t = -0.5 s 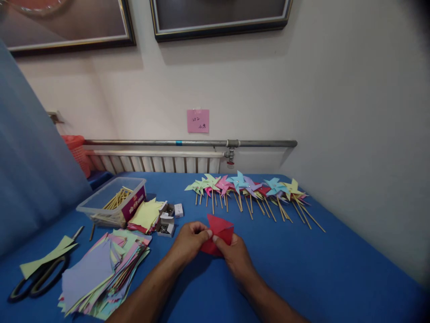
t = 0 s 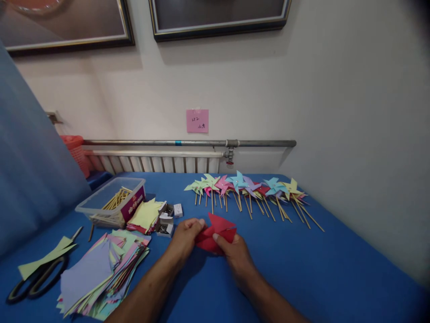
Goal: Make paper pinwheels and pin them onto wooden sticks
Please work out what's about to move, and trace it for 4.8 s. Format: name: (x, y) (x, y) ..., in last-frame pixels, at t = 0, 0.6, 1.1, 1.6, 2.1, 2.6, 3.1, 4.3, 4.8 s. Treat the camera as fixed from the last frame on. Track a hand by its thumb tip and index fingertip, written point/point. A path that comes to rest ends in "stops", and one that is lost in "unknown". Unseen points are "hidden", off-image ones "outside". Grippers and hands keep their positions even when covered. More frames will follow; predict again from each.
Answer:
red paper pinwheel: (216, 234) (217, 233) (217, 233) (217, 233) (217, 233) (217, 232) (217, 233) (215, 242) (213, 245)
left hand: (208, 219)/(205, 229) (214, 235)/(209, 227) (213, 236)/(211, 229) (213, 235)/(209, 227) (214, 235)/(209, 228) (216, 234)/(209, 226) (215, 235)/(210, 228) (205, 241)/(207, 228) (206, 245)/(210, 234)

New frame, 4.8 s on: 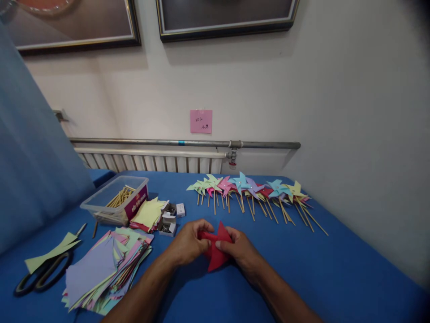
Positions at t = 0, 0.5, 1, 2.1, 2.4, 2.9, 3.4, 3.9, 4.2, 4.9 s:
red paper pinwheel: (216, 245) (217, 246) (220, 238) (211, 237) (214, 242) (213, 246) (215, 246) (212, 245) (214, 246) (214, 242)
left hand: (208, 245)/(213, 234) (212, 245)/(215, 233) (225, 238)/(220, 232) (214, 238)/(210, 232) (213, 240)/(209, 234) (212, 244)/(210, 238) (213, 246)/(213, 238) (212, 244)/(211, 236) (214, 244)/(212, 238) (215, 240)/(213, 233)
right hand: (214, 243)/(216, 239) (212, 244)/(216, 235) (219, 230)/(224, 227) (215, 233)/(218, 231) (220, 228)/(221, 233) (216, 241)/(216, 240) (222, 229)/(219, 231) (216, 241)/(212, 231) (213, 239)/(217, 246) (227, 222)/(223, 224)

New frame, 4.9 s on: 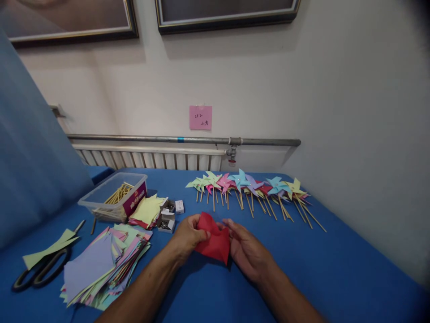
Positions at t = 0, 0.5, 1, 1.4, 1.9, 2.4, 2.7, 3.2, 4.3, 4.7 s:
left hand: (213, 236)/(212, 229) (213, 234)/(208, 228) (215, 229)/(209, 224) (207, 225)/(208, 228) (209, 227)/(216, 231) (211, 228)/(215, 233) (211, 228)/(215, 234) (213, 229)/(215, 233) stops
right hand: (226, 219)/(222, 220) (213, 231)/(214, 232) (213, 230)/(212, 231) (214, 229)/(212, 231) (215, 229)/(212, 229) (215, 228)/(214, 232) stops

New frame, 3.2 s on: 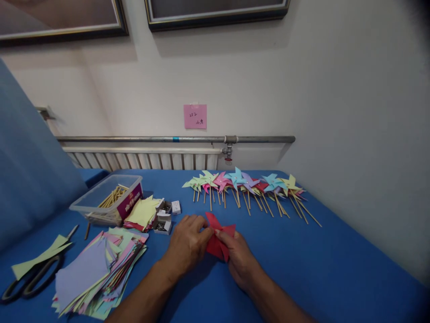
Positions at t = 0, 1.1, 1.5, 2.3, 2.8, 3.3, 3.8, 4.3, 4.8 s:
red paper pinwheel: (216, 237) (216, 237) (217, 237) (215, 234) (214, 235) (212, 236) (211, 244) (213, 245) (213, 234)
left hand: (209, 229)/(212, 233) (211, 229)/(210, 234) (210, 229)/(211, 232) (213, 230)/(210, 225) (214, 233)/(209, 224) (211, 232)/(207, 224) (208, 245)/(212, 233) (212, 244)/(212, 229) (219, 233)/(211, 227)
right hand: (212, 228)/(211, 231) (212, 228)/(213, 234) (211, 228)/(213, 232) (211, 229)/(211, 230) (208, 230)/(208, 231) (208, 230)/(209, 230) (208, 242)/(206, 229) (212, 243)/(207, 226) (213, 229)/(218, 219)

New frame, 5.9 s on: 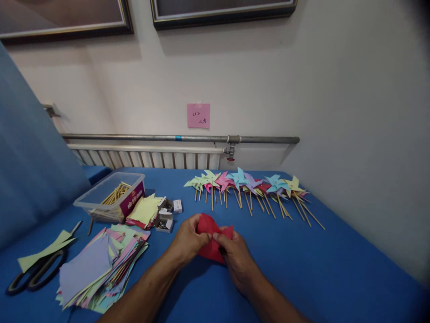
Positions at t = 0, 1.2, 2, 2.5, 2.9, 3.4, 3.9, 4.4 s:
left hand: (213, 237)/(210, 229) (208, 229)/(214, 235) (212, 229)/(214, 235) (213, 230)/(214, 234) (204, 220)/(211, 220) (215, 235)/(212, 227) (214, 235)/(212, 228) (212, 234)/(208, 225)
right hand: (212, 233)/(213, 235) (214, 230)/(211, 232) (213, 230)/(214, 233) (214, 229)/(215, 231) (214, 230)/(221, 227) (211, 233)/(217, 230) (210, 234)/(217, 232) (213, 226)/(215, 229)

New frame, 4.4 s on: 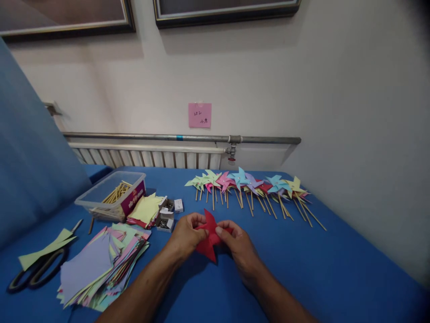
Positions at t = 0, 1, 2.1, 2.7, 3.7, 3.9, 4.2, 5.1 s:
right hand: (214, 226)/(216, 229) (214, 240)/(212, 234) (214, 240)/(211, 232) (211, 239)/(212, 234) (211, 237)/(211, 231) (211, 237)/(212, 232) (211, 237)/(212, 232) (213, 228)/(218, 225)

